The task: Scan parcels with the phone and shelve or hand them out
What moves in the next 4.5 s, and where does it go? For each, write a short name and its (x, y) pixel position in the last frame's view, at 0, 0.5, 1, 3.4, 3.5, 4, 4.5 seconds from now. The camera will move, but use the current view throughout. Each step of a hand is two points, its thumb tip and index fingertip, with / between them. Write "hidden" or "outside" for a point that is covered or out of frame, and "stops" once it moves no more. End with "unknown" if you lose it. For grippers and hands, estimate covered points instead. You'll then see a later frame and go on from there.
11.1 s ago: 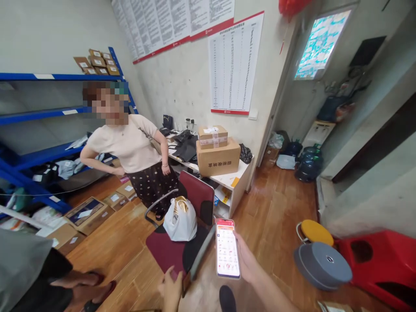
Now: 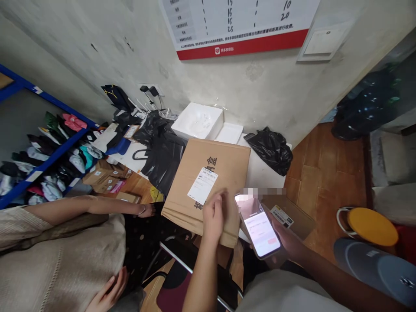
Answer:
smartphone: (257, 224) (253, 228) hidden outside outside outside hidden
left hand: (219, 197)/(225, 192) (207, 190)/(199, 180) (217, 197)/(210, 184) outside outside unknown

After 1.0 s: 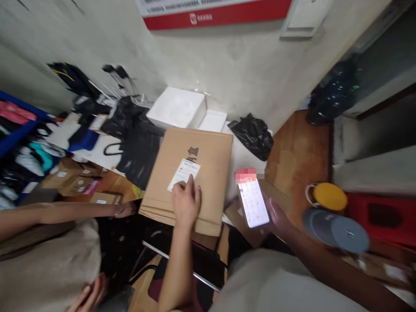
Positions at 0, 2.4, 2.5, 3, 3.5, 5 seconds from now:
left hand: (200, 190)/(192, 177) outside/(352, 287) outside/(353, 299) outside unknown

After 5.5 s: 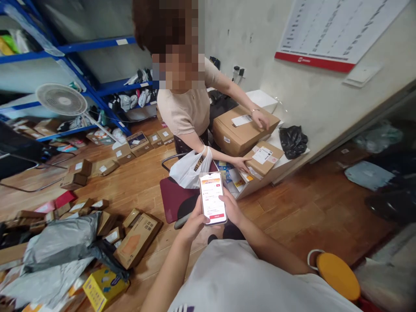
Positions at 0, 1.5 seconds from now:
smartphone: (213, 198) (113, 301)
left hand: (209, 222)/(208, 189) outside/(101, 304)
right hand: (218, 196)/(212, 187) (103, 294)/(93, 289)

